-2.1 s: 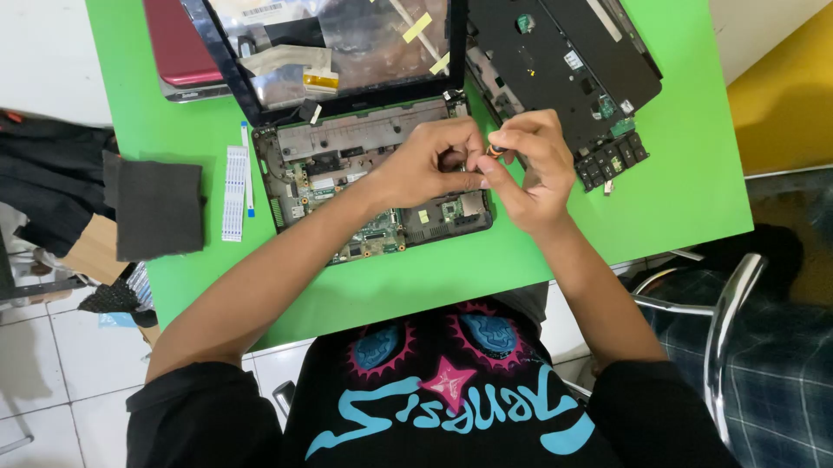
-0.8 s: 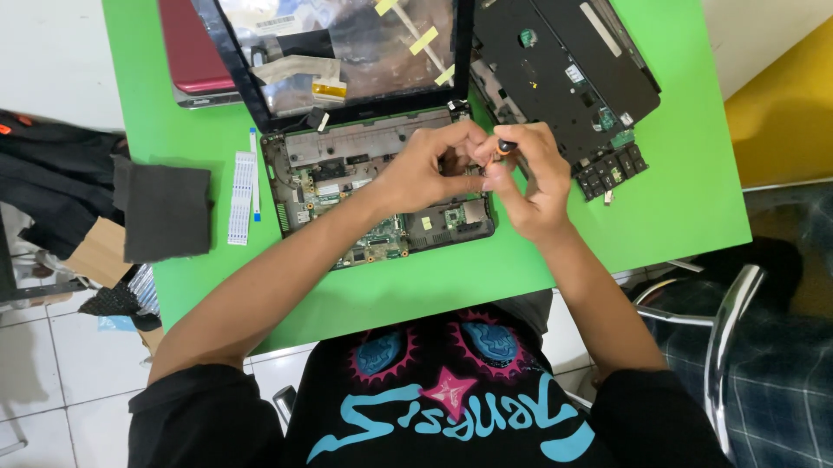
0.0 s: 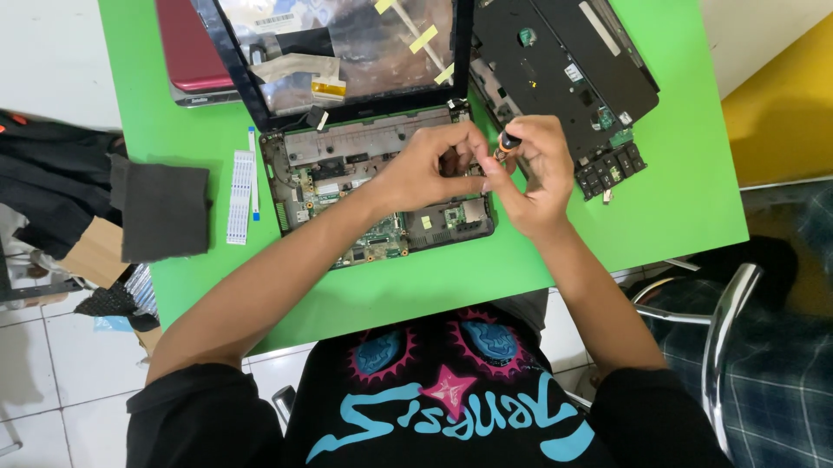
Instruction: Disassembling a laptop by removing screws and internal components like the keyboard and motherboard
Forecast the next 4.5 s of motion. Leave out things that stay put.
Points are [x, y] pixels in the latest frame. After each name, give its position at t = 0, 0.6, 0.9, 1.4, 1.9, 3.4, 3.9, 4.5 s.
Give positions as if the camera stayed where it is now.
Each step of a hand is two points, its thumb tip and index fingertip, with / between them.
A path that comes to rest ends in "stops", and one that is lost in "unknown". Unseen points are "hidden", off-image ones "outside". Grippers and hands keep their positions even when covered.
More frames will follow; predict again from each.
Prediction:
left hand: [488, 183]/[487, 164] [488, 180]/[485, 160] [490, 179]/[486, 166] [483, 175]/[487, 158] [486, 184]/[490, 147] [490, 182]/[488, 156] [490, 181]/[491, 158] [493, 171]/[491, 149]
right hand: [488, 158]/[513, 125] [492, 156]/[515, 119] [494, 155]/[513, 118] [493, 157]/[521, 116] [493, 158]/[521, 123] [496, 155]/[517, 116] [488, 160]/[516, 120] [509, 135]/[541, 87]

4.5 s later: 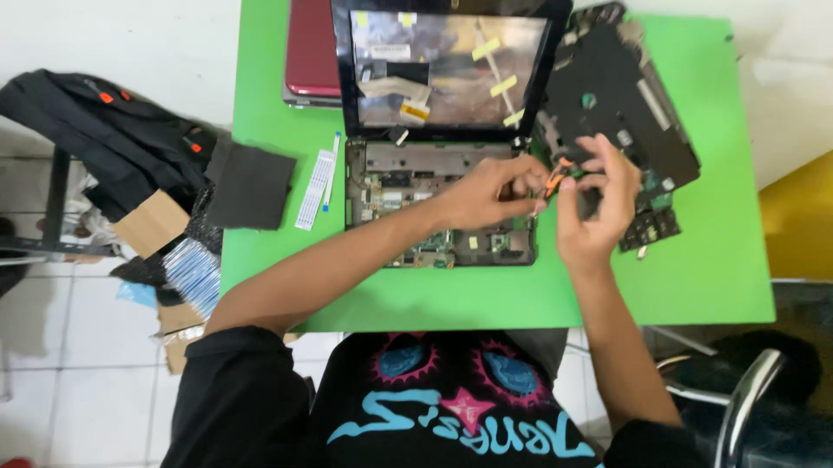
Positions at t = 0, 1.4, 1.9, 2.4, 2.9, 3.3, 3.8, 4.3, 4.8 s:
orange and black screwdriver: [556, 179] hidden [514, 123] [536, 163] [598, 145] [591, 145] [581, 146] [580, 148] [588, 149]
black square foam sheet: [251, 187] [523, 174] [605, 184] [625, 181] stops
left hand: [545, 206]/[547, 186] [537, 195]/[528, 178] [528, 155]/[511, 152] [543, 198]/[533, 180] [538, 178]/[540, 176] [539, 172]/[545, 165] [541, 172]/[558, 165] [541, 171]/[553, 153] [540, 173]/[543, 145]
right hand: [569, 174]/[605, 138] [524, 199]/[540, 179] [609, 196]/[630, 184] [531, 161]/[532, 146] [630, 129]/[623, 134] [617, 135]/[610, 136] [601, 138]/[591, 134] [608, 139]/[599, 136] [612, 138]/[607, 144]

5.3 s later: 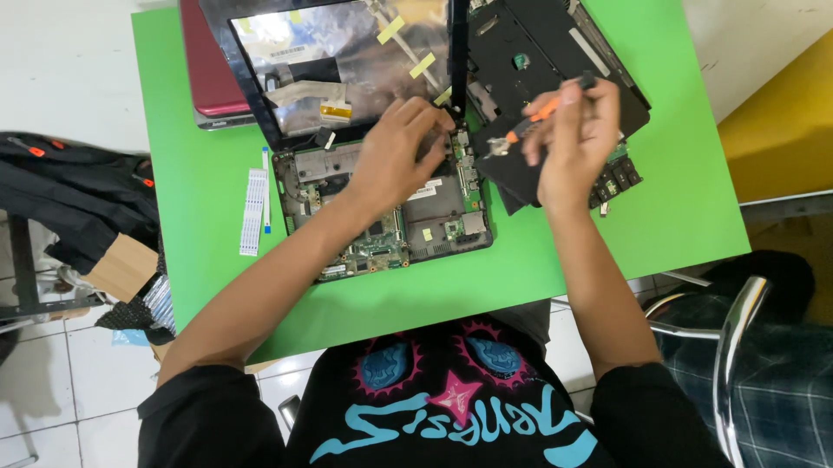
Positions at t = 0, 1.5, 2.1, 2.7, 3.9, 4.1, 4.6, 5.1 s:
orange and black screwdriver: [543, 110] [500, 90] [499, 96] [497, 96] [500, 95] [498, 96] [500, 157] [496, 207]
left hand: [440, 143]/[447, 129] [459, 197]/[461, 204] [452, 197]/[458, 203] [460, 192]/[460, 196] [455, 201]/[454, 211] [443, 253]/[447, 216] [443, 242]/[447, 214] [433, 232]/[436, 216]
right hand: [567, 92]/[562, 99] [509, 75]/[502, 77] [510, 78]/[502, 79] [509, 78]/[502, 79] [513, 75]/[506, 78] [510, 76]/[504, 78] [500, 148]/[502, 140] [492, 207]/[490, 203]

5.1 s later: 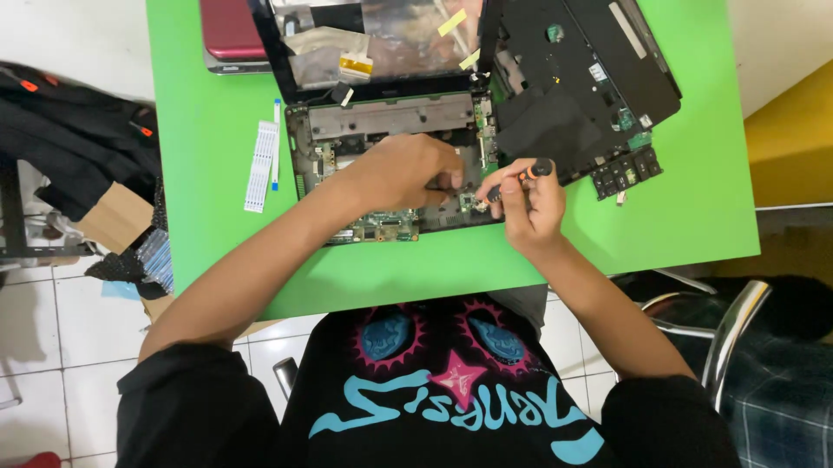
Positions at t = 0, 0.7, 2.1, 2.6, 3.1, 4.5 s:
orange and black screwdriver: [515, 182] [513, 175] [504, 191] [502, 181] [505, 167] [504, 170]
left hand: [446, 204]/[451, 187] [448, 195]/[452, 188] [456, 198]/[453, 181] [479, 209]/[488, 189] [481, 197]/[481, 187] [488, 204]/[494, 183]
right hand: [511, 181]/[509, 178] [508, 175]/[508, 171] [482, 192]/[487, 185] [481, 189]/[486, 166] [497, 180]/[522, 141] [494, 182]/[523, 144]

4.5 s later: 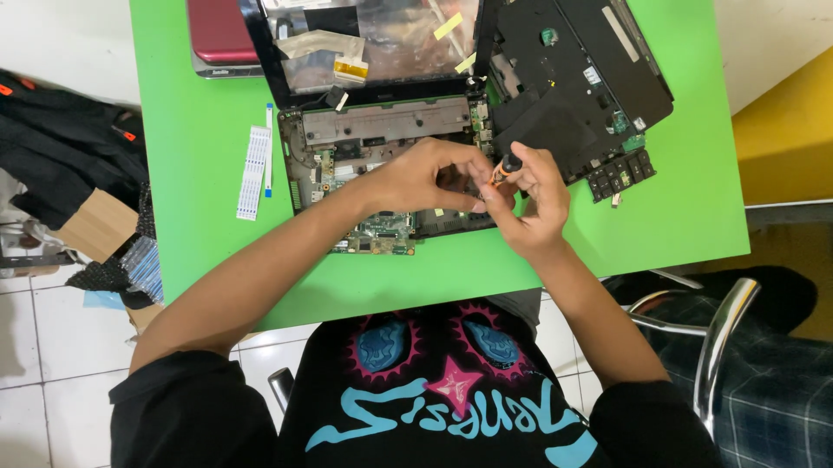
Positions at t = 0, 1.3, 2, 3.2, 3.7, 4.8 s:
orange and black screwdriver: [501, 173] [511, 171] [509, 177] [503, 195] [514, 179] [507, 179]
right hand: [491, 185]/[520, 147] [504, 175]/[535, 133] [502, 180]/[527, 146] [480, 198]/[512, 189] [491, 182]/[526, 173] [485, 183]/[516, 173]

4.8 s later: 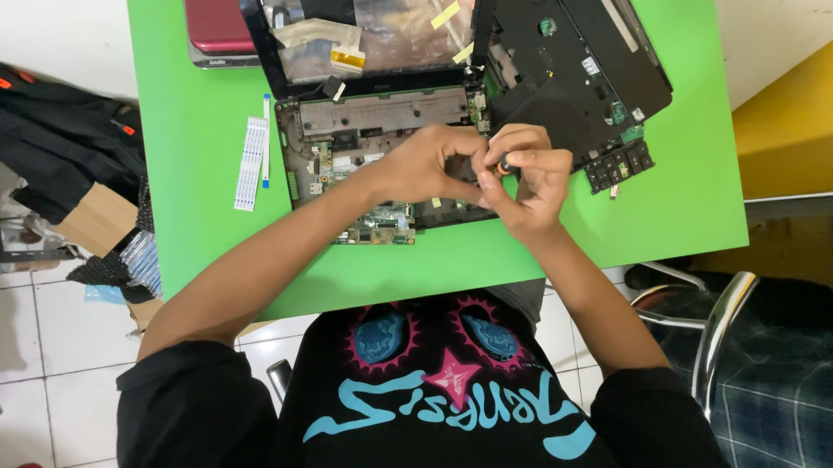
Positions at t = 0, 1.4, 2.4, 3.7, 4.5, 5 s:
orange and black screwdriver: [502, 169] [500, 167] [501, 170] [471, 182] [503, 160] [502, 160]
left hand: [492, 200]/[497, 182] [488, 202]/[485, 183] [486, 204]/[491, 189] [483, 209]/[479, 179] [484, 202]/[482, 176] [487, 187]/[489, 164]
right hand: [481, 173]/[512, 162] [484, 173]/[504, 165] [487, 167]/[513, 160] [470, 176]/[464, 163] [487, 166]/[513, 135] [509, 162]/[523, 128]

